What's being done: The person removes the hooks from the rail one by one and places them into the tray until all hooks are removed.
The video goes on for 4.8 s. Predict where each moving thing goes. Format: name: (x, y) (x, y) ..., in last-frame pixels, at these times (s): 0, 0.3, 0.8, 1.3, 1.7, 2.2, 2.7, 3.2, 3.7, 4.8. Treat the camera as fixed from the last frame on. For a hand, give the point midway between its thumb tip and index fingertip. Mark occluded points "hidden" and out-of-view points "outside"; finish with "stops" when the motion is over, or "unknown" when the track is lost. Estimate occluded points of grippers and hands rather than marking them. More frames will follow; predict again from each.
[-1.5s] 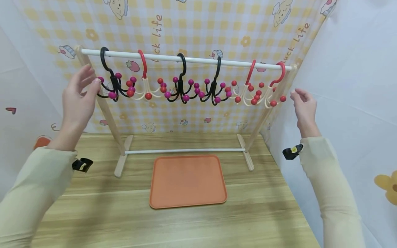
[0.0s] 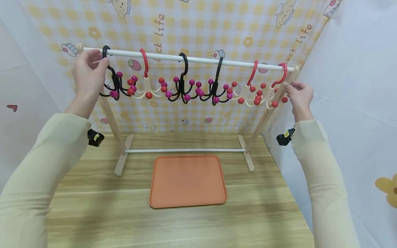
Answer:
black hook with magenta ball tips: (117, 82) (117, 82) (117, 82) (116, 79) (113, 77) (111, 83) (121, 103) (133, 119) (145, 131) (164, 152)
left hand: (100, 52) (104, 54) (106, 52) (105, 47) (100, 45) (97, 53) (112, 80) (125, 100) (140, 116) (162, 142)

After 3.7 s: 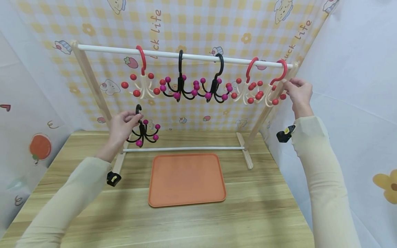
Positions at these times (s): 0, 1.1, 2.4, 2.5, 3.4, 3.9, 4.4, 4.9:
black hook with magenta ball tips: (143, 130) (162, 152) (166, 162) stops
left hand: (137, 115) (160, 141) (164, 158) (163, 158) (151, 142) (139, 116) (128, 78) (128, 61)

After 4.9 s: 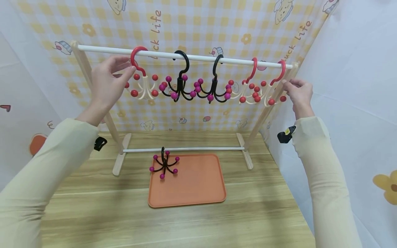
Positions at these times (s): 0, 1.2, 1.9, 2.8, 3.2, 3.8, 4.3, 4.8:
red and cream hook with red ball tips: (145, 82) (146, 83) (141, 75) (144, 111) (158, 127) (178, 140) (187, 150) (189, 160)
left hand: (128, 61) (136, 57) (130, 47) (136, 89) (153, 107) (175, 124) (186, 140) (190, 151)

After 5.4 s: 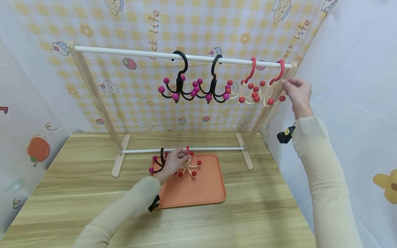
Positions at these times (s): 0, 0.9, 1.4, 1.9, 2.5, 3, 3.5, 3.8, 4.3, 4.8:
left hand: (187, 156) (188, 159) (180, 145) (162, 122) (137, 100) (105, 81) (85, 71) (83, 73) (92, 80) (89, 80)

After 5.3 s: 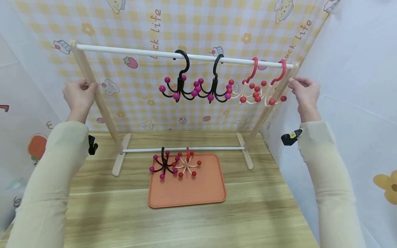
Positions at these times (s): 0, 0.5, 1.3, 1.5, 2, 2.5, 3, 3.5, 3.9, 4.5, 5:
black hook with magenta ball tips: (181, 84) (181, 84) (181, 84) (181, 84) (181, 84) (181, 84) (181, 84) (182, 84) (184, 79) (180, 94) (181, 113)
right hand: (291, 76) (283, 79) (224, 90) (216, 85) (205, 78) (192, 69) (184, 66) (182, 63) (184, 57) (180, 72) (181, 93)

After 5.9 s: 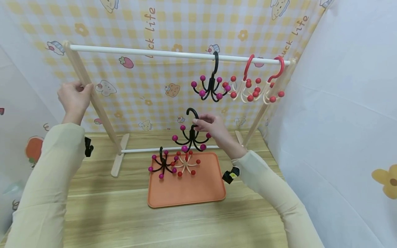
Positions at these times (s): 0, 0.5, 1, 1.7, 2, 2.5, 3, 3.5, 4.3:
black hook with magenta ball tips: (192, 135) (199, 146) (205, 151) (209, 160) stops
right hand: (192, 120) (198, 131) (206, 138) (210, 150) (209, 154) (207, 152) (207, 153) (209, 152) (216, 137)

